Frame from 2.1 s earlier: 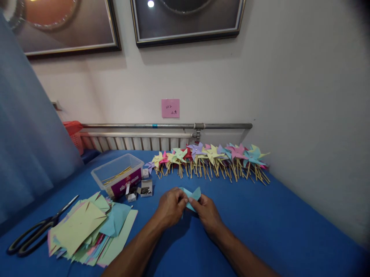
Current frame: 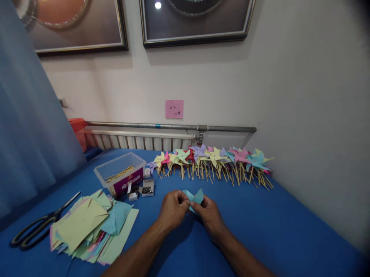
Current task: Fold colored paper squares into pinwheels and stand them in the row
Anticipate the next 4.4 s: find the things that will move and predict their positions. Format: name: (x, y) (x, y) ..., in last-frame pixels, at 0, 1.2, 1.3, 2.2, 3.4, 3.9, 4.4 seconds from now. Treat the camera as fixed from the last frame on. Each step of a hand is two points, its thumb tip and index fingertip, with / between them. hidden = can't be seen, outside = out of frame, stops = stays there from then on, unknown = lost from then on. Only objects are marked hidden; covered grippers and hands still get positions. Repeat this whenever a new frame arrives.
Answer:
left hand: (187, 202)/(188, 204) (191, 201)/(186, 202) (192, 202)/(185, 202) (193, 202)/(186, 203) (191, 202)/(188, 204) (195, 203)/(188, 203) (192, 202)/(189, 200)

